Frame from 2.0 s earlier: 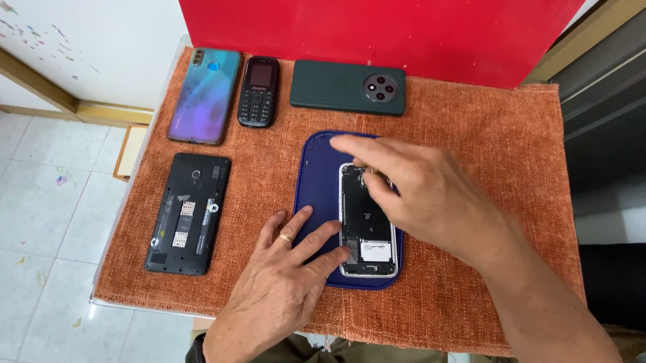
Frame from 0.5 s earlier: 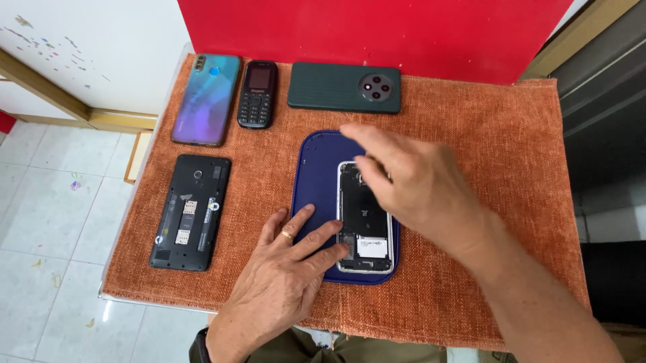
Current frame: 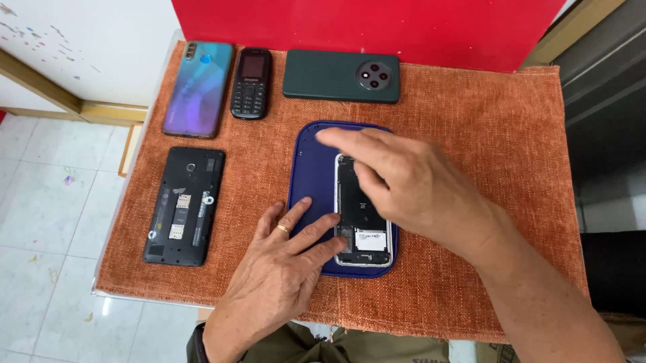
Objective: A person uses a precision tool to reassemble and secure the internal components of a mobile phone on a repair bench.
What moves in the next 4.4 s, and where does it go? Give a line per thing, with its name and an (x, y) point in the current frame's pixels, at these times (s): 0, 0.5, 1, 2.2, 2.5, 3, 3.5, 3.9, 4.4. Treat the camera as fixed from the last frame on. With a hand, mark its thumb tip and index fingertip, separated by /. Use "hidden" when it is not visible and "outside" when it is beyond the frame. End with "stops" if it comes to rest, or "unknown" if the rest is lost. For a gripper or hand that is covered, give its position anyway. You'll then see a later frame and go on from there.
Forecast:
gold precision screwdriver: (376, 159) (377, 158) (381, 150) (438, 106) (426, 112) (416, 116) (385, 136) (388, 149) (408, 144)
right hand: (359, 160)/(321, 132) (366, 153)/(333, 120) (357, 152)/(356, 113) (428, 103)/(439, 66) (416, 107)/(428, 65) (407, 111)/(420, 72) (378, 140)/(377, 91) (385, 153)/(388, 102) (402, 148)/(422, 94)

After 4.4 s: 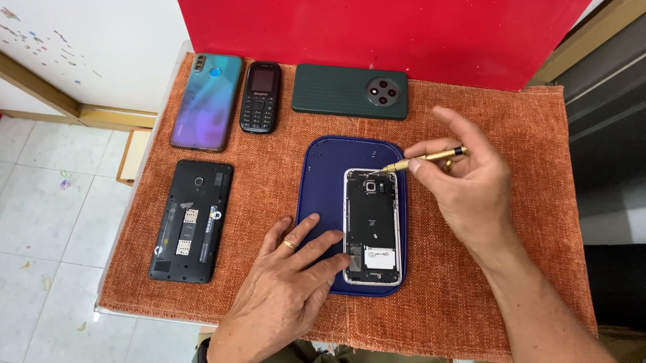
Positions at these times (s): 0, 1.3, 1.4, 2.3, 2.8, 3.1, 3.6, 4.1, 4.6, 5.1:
gold precision screwdriver: (419, 160) (416, 162) (417, 162) (415, 161) (413, 161) (411, 160) (365, 150) (377, 147) (374, 147) (478, 123)
left hand: (327, 275)/(348, 260) (331, 279)/(349, 256) (332, 267)/(348, 231) (326, 187)/(352, 175) (327, 186)/(352, 174) (326, 188)/(352, 175) (323, 188)/(350, 175) (324, 188)/(351, 173) (327, 187)/(351, 173) (317, 185)/(345, 174)
right hand: (412, 164)/(434, 111) (408, 166)/(425, 117) (408, 166)/(425, 116) (406, 160)/(425, 116) (403, 159)/(420, 117) (403, 160)/(419, 118) (359, 157)/(334, 117) (363, 157)/(350, 108) (367, 150)/(346, 110) (478, 125)/(496, 93)

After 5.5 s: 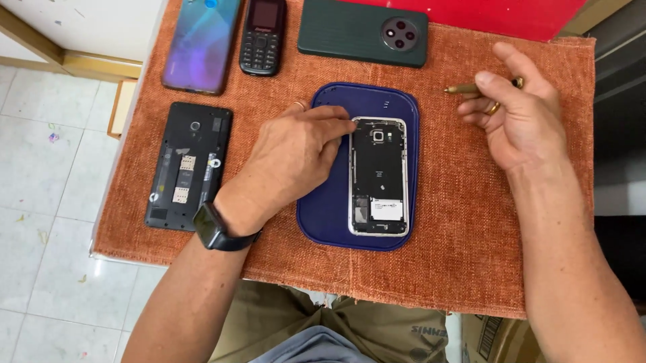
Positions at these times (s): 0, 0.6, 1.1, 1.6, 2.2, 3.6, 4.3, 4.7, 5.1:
gold precision screwdriver: (479, 88) (445, 100) (443, 97) (453, 95) (426, 181) (439, 236) stops
left hand: (331, 135)/(354, 124) (340, 135)/(355, 124) (341, 137)/(354, 125) (340, 135)/(355, 126) (363, 165)/(362, 117) (350, 251)/(348, 221) (355, 257)/(355, 222) (359, 259)/(362, 222) (371, 262)/(367, 225)
right hand: (475, 79)/(494, 45) (440, 94)/(463, 51) (438, 93)/(465, 53) (448, 90)/(475, 47) (418, 185)/(414, 134) (440, 242)/(467, 198) (435, 238)/(463, 197) (435, 238)/(463, 197) (432, 242)/(463, 204)

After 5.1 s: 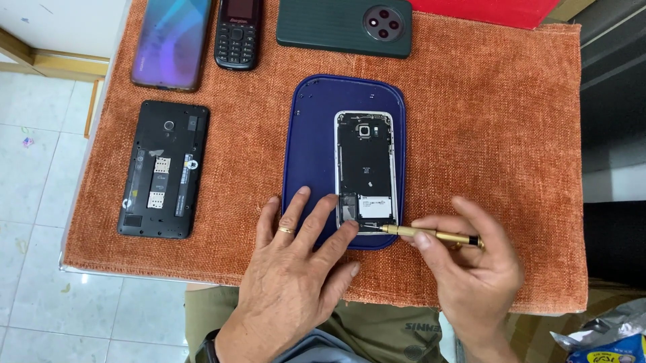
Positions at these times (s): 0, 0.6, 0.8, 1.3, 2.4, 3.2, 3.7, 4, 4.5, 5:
gold precision screwdriver: (425, 234) (377, 231) (383, 224) (384, 228) (448, 192) (411, 208) (380, 222) stops
right hand: (421, 240)/(450, 200) (379, 244)/(354, 199) (353, 222)/(356, 190) (361, 230)/(349, 191) (417, 188)/(412, 173) unknown

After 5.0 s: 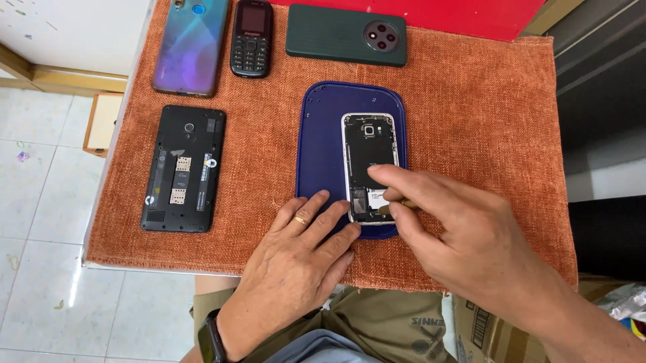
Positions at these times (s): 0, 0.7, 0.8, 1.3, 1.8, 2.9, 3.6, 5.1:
gold precision screwdriver: (406, 204) (390, 207) (389, 207) (385, 209) (379, 215) (411, 215) (410, 214) (418, 208)
right hand: (390, 204)/(374, 169) (379, 205)/(364, 176) (378, 205)/(363, 177) (377, 208)/(365, 184) (383, 217)/(377, 197) (414, 224)/(433, 187) (413, 223)/(431, 188) (419, 215)/(433, 172)

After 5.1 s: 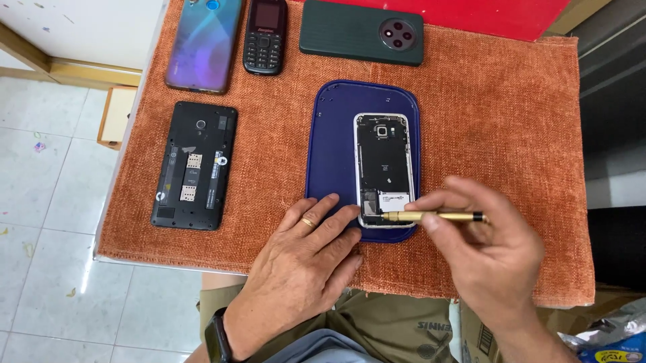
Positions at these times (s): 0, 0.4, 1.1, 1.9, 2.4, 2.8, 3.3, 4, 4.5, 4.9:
gold precision screwdriver: (429, 216) (426, 214) (423, 214) (422, 216) (423, 216) (422, 215) (422, 215) (410, 217) (374, 214) (380, 212)
right hand: (430, 223)/(446, 180) (431, 218)/(447, 181) (427, 220)/(444, 180) (426, 222)/(442, 183) (429, 219)/(442, 182) (427, 216)/(441, 180) (428, 216)/(441, 180) (415, 228)/(413, 185) (371, 221)/(348, 183) (359, 211)/(347, 175)

